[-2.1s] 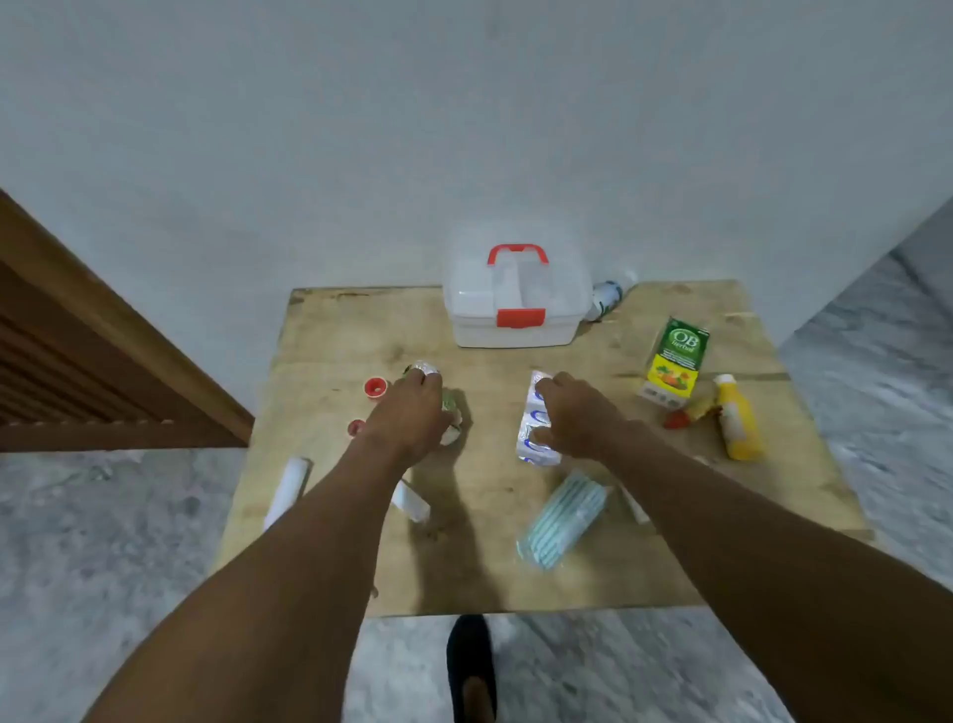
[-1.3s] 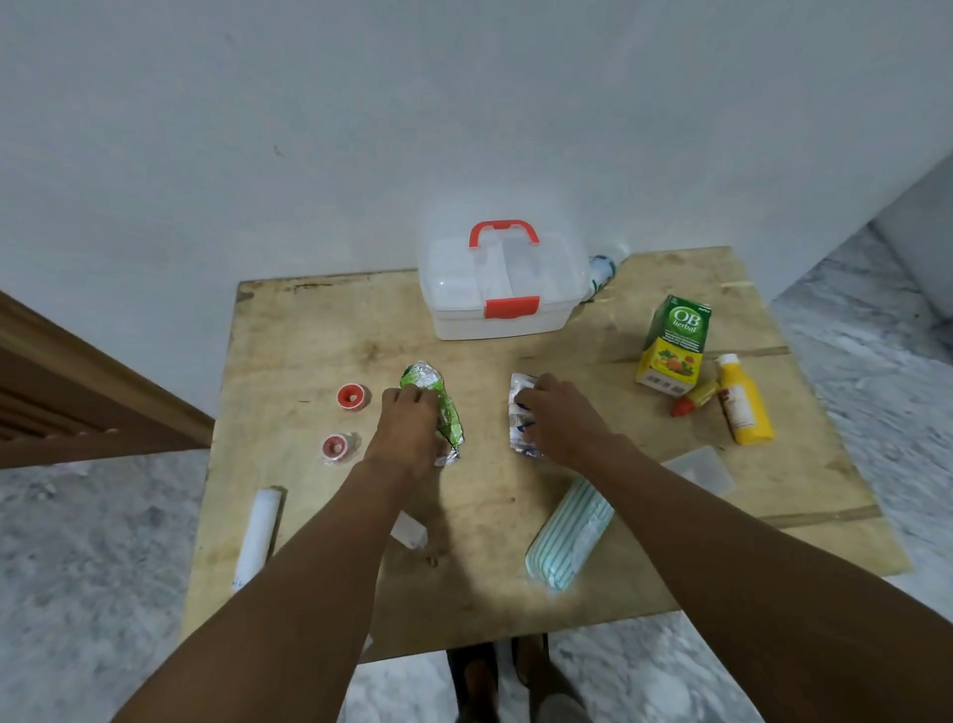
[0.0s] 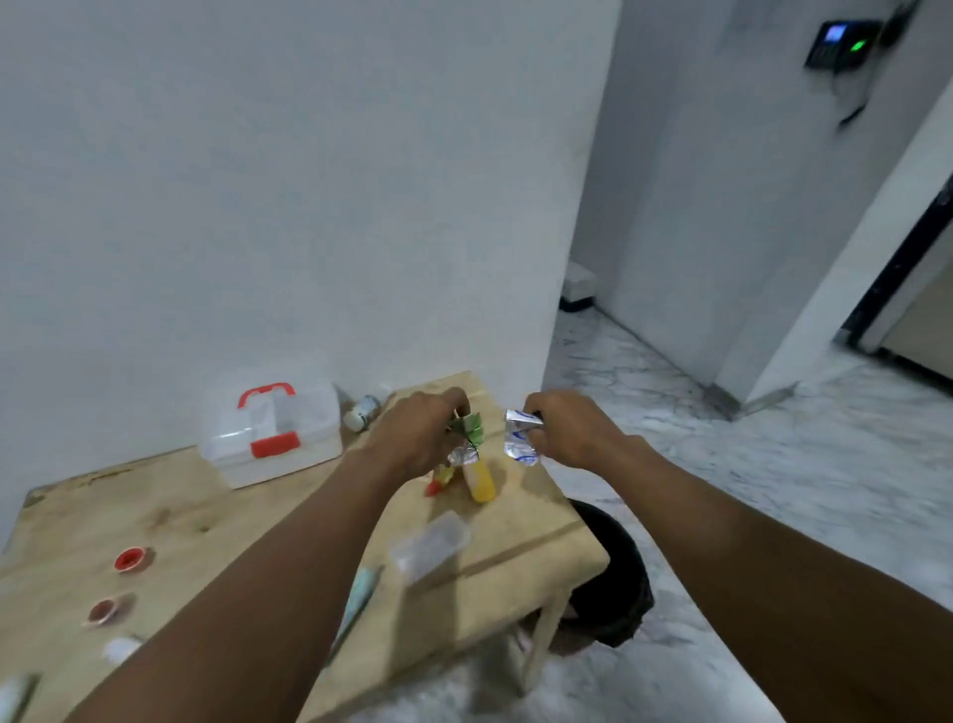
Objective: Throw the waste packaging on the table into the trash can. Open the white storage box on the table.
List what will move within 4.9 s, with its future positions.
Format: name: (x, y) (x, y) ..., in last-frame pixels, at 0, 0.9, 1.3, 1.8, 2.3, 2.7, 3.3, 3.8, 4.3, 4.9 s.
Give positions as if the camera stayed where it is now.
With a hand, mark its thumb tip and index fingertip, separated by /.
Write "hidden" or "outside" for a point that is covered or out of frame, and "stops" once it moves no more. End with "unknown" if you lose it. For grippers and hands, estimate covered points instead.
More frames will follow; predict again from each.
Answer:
green foil wrapper: (465, 435) (656, 435) (629, 468) (584, 562) (589, 565) (589, 565) hidden hidden hidden hidden
white and blue foil wrapper: (520, 437) (716, 429) (657, 462) (605, 558) (587, 599) (587, 599) hidden hidden hidden hidden
left hand: (458, 432)/(463, 410) (655, 429)/(651, 423) (621, 463)/(618, 459) (575, 561)/(575, 561) (571, 585)/(563, 577) (616, 459)/(597, 454) (641, 349)/(609, 343) (463, 483)/(412, 471) (257, 512)/(227, 500) (220, 424)/(208, 417)
right hand: (532, 428)/(532, 425) (722, 429)/(738, 426) (666, 454)/(656, 452) (613, 551)/(602, 548) (604, 571)/(593, 566) (631, 454)/(624, 449) (658, 317)/(644, 304) (524, 406)/(513, 382) (324, 448)/(332, 424) (275, 451)/(285, 463)

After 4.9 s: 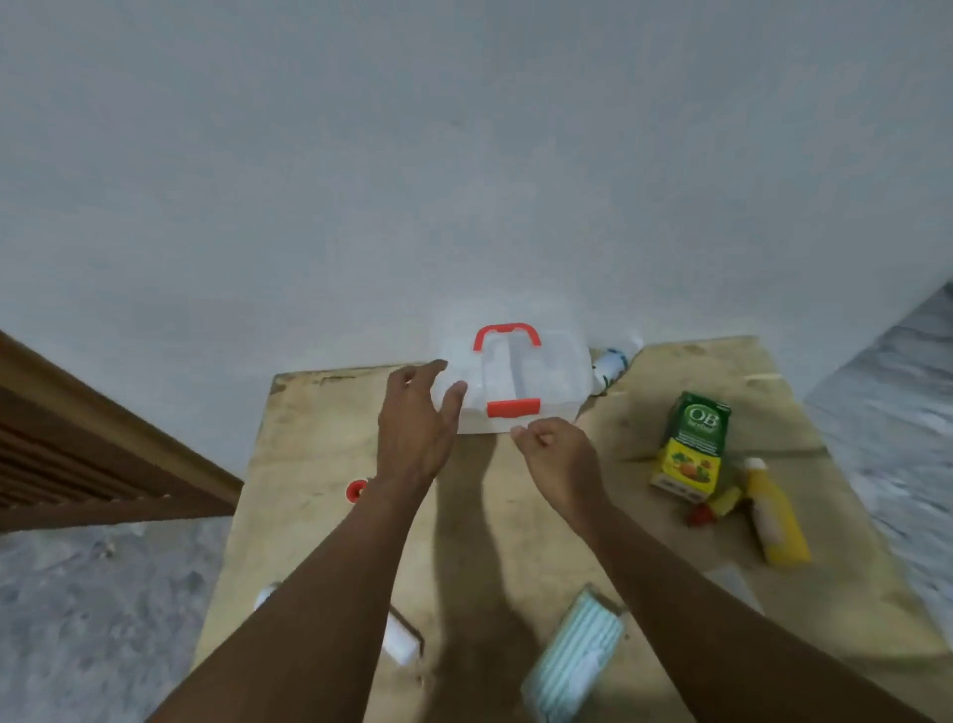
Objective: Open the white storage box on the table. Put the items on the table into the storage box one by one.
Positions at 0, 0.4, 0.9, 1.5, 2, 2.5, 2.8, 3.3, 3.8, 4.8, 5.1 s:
white storage box with clear lid and red latch: (514, 379) (516, 383) (515, 383) (513, 379) (507, 384) (491, 399) (500, 404) (502, 411) (501, 417) (505, 423) (505, 423)
green and yellow OB Herbal carton: (694, 446) (694, 446) (694, 446) (694, 446) (694, 446) (694, 446) (694, 446) (694, 446) (694, 446) (696, 430) (686, 399)
left hand: (461, 383)/(443, 363) (462, 375)/(449, 348) (462, 375)/(448, 348) (470, 392)/(417, 353) (493, 420)/(450, 379) (487, 456)/(442, 405) (485, 464)/(443, 411) (482, 470)/(445, 413) (478, 488)/(394, 390) (491, 460)/(441, 389) (496, 465)/(445, 392)
right hand: (515, 425)/(520, 438) (512, 398)/(508, 414) (515, 397)/(509, 416) (536, 396)/(565, 360) (527, 400)/(534, 389) (525, 357)/(528, 351) (521, 276)/(533, 273) (553, 255)/(547, 255) (556, 283)/(567, 257) (664, 459)/(711, 430) (658, 437)/(717, 409)

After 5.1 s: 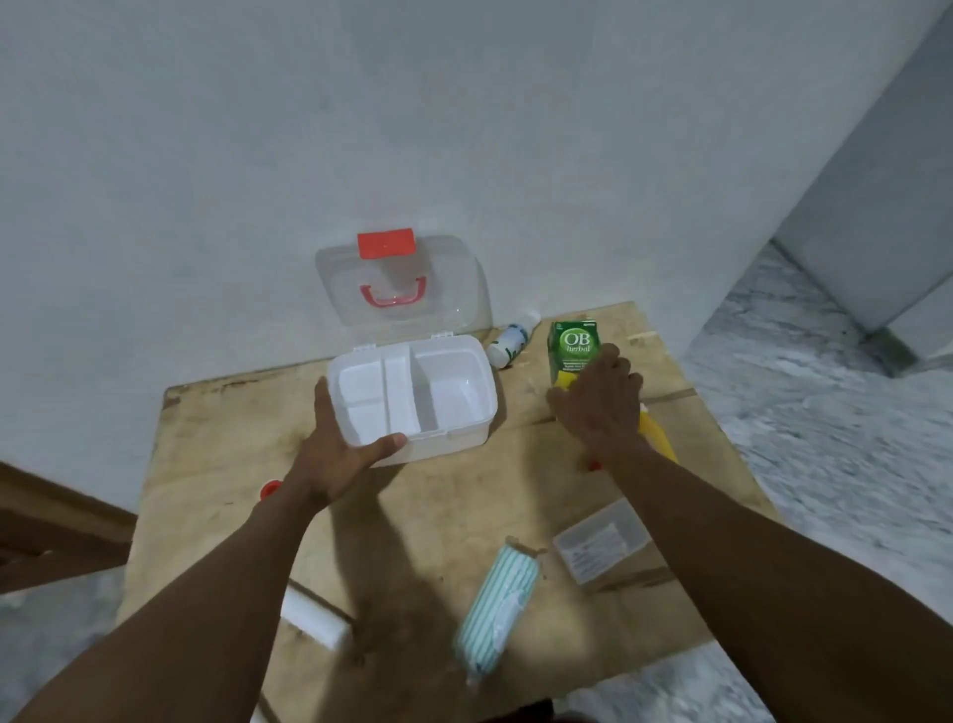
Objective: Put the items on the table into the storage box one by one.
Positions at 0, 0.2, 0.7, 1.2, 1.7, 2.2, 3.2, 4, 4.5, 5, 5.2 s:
green and yellow OB Herbal carton: (573, 355) (536, 323) (452, 377) (438, 376) (438, 375) (430, 384) (433, 393) stops
teal striped pack of face masks: (496, 611) (496, 611) (496, 611) (496, 611) (496, 611) (496, 611) (496, 611) (490, 595) (476, 410) (461, 390) (450, 404)
left hand: (407, 438)/(351, 376) (403, 439)/(336, 373) (401, 433)/(326, 373) (406, 441)/(345, 376) (409, 440)/(350, 373) (409, 438)/(355, 376) (409, 442)/(343, 382) (409, 443)/(340, 388) (411, 447)/(336, 384) (409, 441)/(352, 380) (409, 440)/(355, 380)
right hand: (552, 392)/(599, 361) (532, 361)/(581, 346) (492, 390)/(515, 342) (467, 384)/(478, 348) (454, 385)/(470, 353) (426, 407)/(443, 371) (471, 444)/(474, 429) (472, 563)/(503, 537) (477, 379)/(514, 352) (457, 367)/(488, 343) (441, 381)/(473, 362)

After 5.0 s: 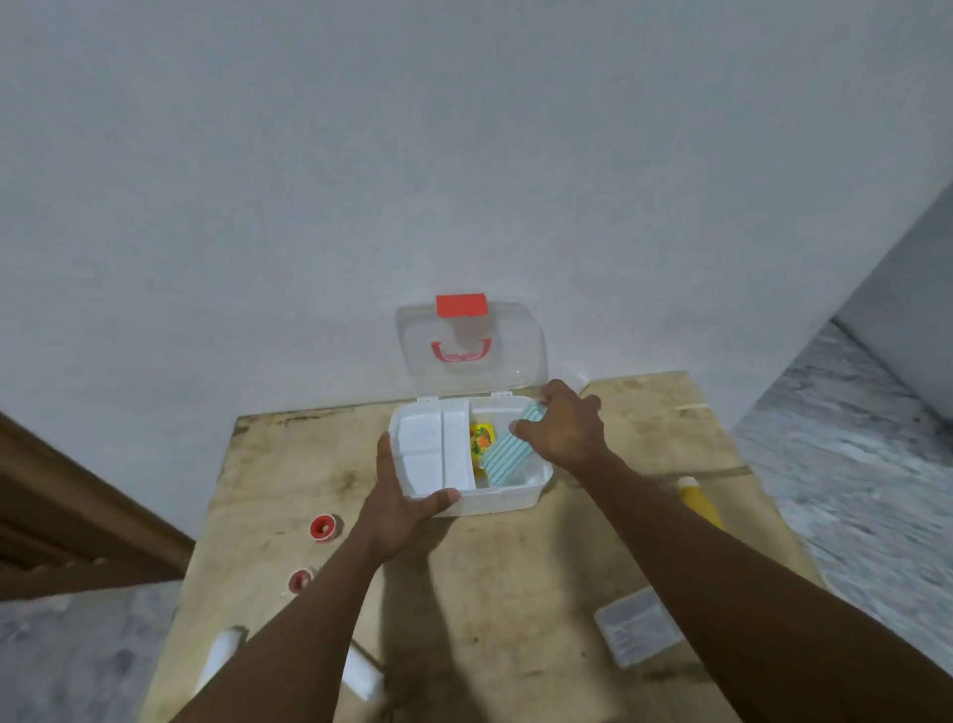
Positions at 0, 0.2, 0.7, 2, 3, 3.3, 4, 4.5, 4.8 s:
teal striped pack of face masks: (511, 447) (499, 460) (483, 476) stops
small clear plastic case: (640, 626) (640, 626) (640, 626) (640, 626) (617, 563) (582, 438) (483, 428) (475, 433) (475, 432)
left hand: (458, 492)/(409, 428) (458, 492)/(411, 428) (459, 491)/(407, 429) (457, 487)/(391, 428) (462, 493)/(405, 433) (459, 491)/(396, 429) (459, 483)/(405, 425) (460, 478)/(408, 427) (460, 480)/(392, 420)
right hand: (509, 424)/(539, 403) (492, 437)/(523, 421) (489, 475)/(501, 457) (548, 501)/(545, 495) (638, 591)/(638, 535) (601, 481)/(620, 429) (495, 449)/(499, 415) (466, 448)/(475, 416) (474, 458)/(473, 424)

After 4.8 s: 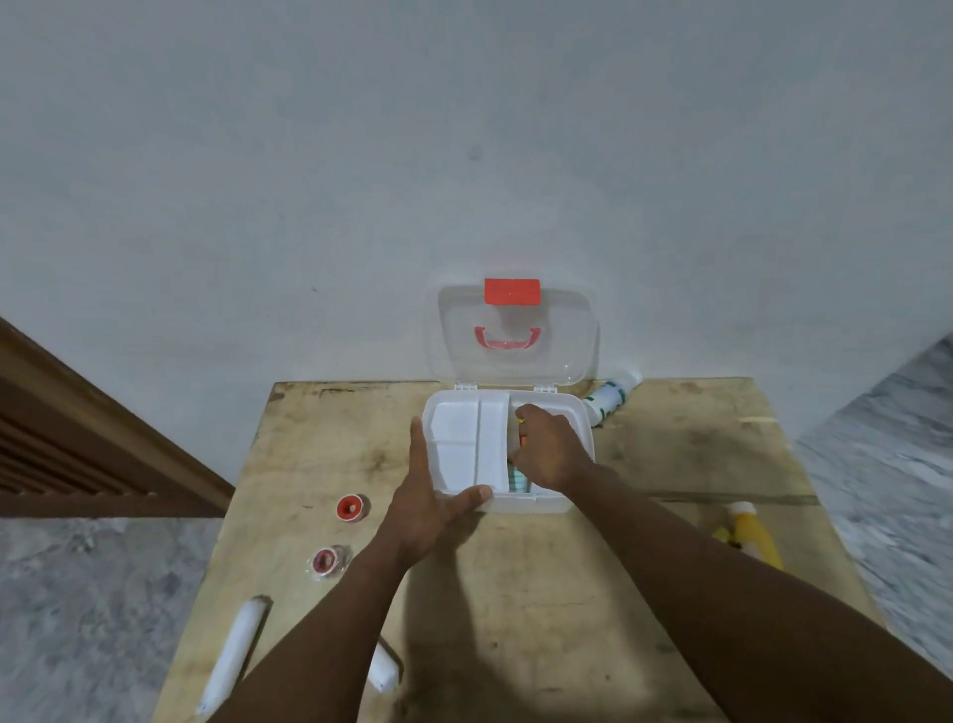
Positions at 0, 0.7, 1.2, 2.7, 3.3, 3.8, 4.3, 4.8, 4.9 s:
yellow bottle with white cap: (755, 537) (755, 537) hidden (591, 424) (550, 427) stops
left hand: (495, 485)/(427, 409) (491, 493)/(436, 415) (489, 489)/(437, 419) (491, 496)/(434, 416) (492, 487)/(451, 421) (493, 486)/(450, 422) (491, 493)/(442, 419) (499, 490)/(437, 415) (499, 489)/(446, 418)
right hand: (510, 455)/(513, 417) (610, 496)/(614, 469) (709, 546)/(717, 524) (571, 434)/(605, 389) (557, 435)/(555, 406) (568, 450)/(562, 410) (593, 422)/(608, 401) (613, 406)/(635, 404) (613, 399)/(637, 399)

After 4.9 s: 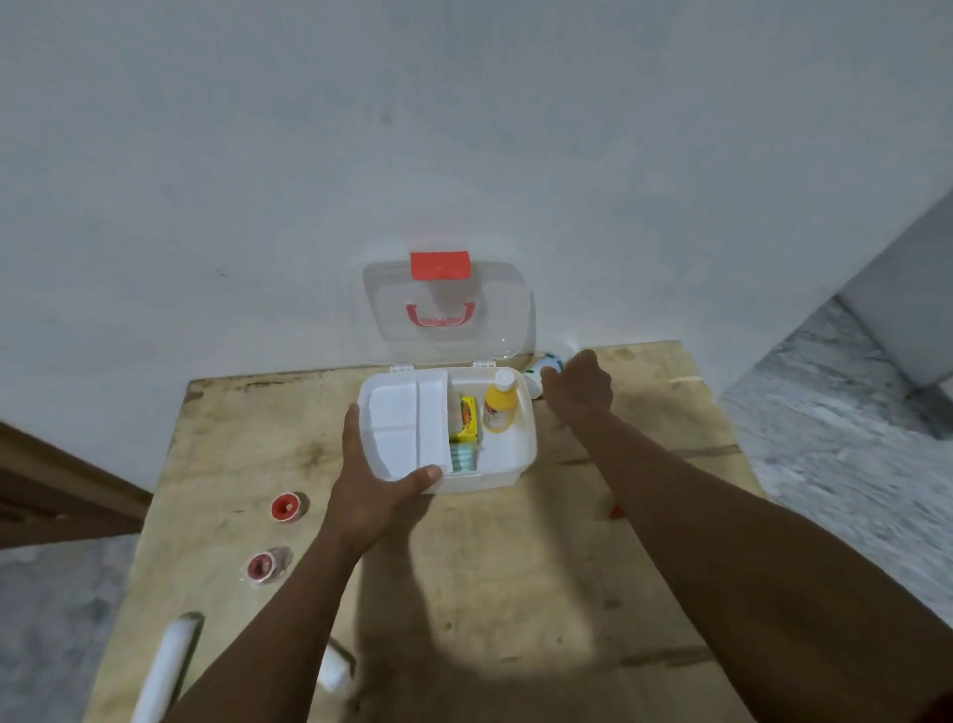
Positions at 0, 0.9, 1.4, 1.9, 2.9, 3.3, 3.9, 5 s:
white bottle with blue-green label: (545, 370) (575, 370) (524, 402) (506, 411) (498, 427) (499, 428) (505, 435) (505, 435)
small yellowish bottle with red cap: (618, 511) (618, 511) (618, 511) (618, 511) (618, 511) (618, 511) hidden (556, 440)
right hand: (551, 370)/(574, 369) (556, 369)/(596, 322) (499, 418)/(540, 360) (494, 438)/(514, 388) (513, 432)/(511, 390) (513, 434)/(508, 388) (623, 513)/(619, 485) (547, 443)/(557, 409)

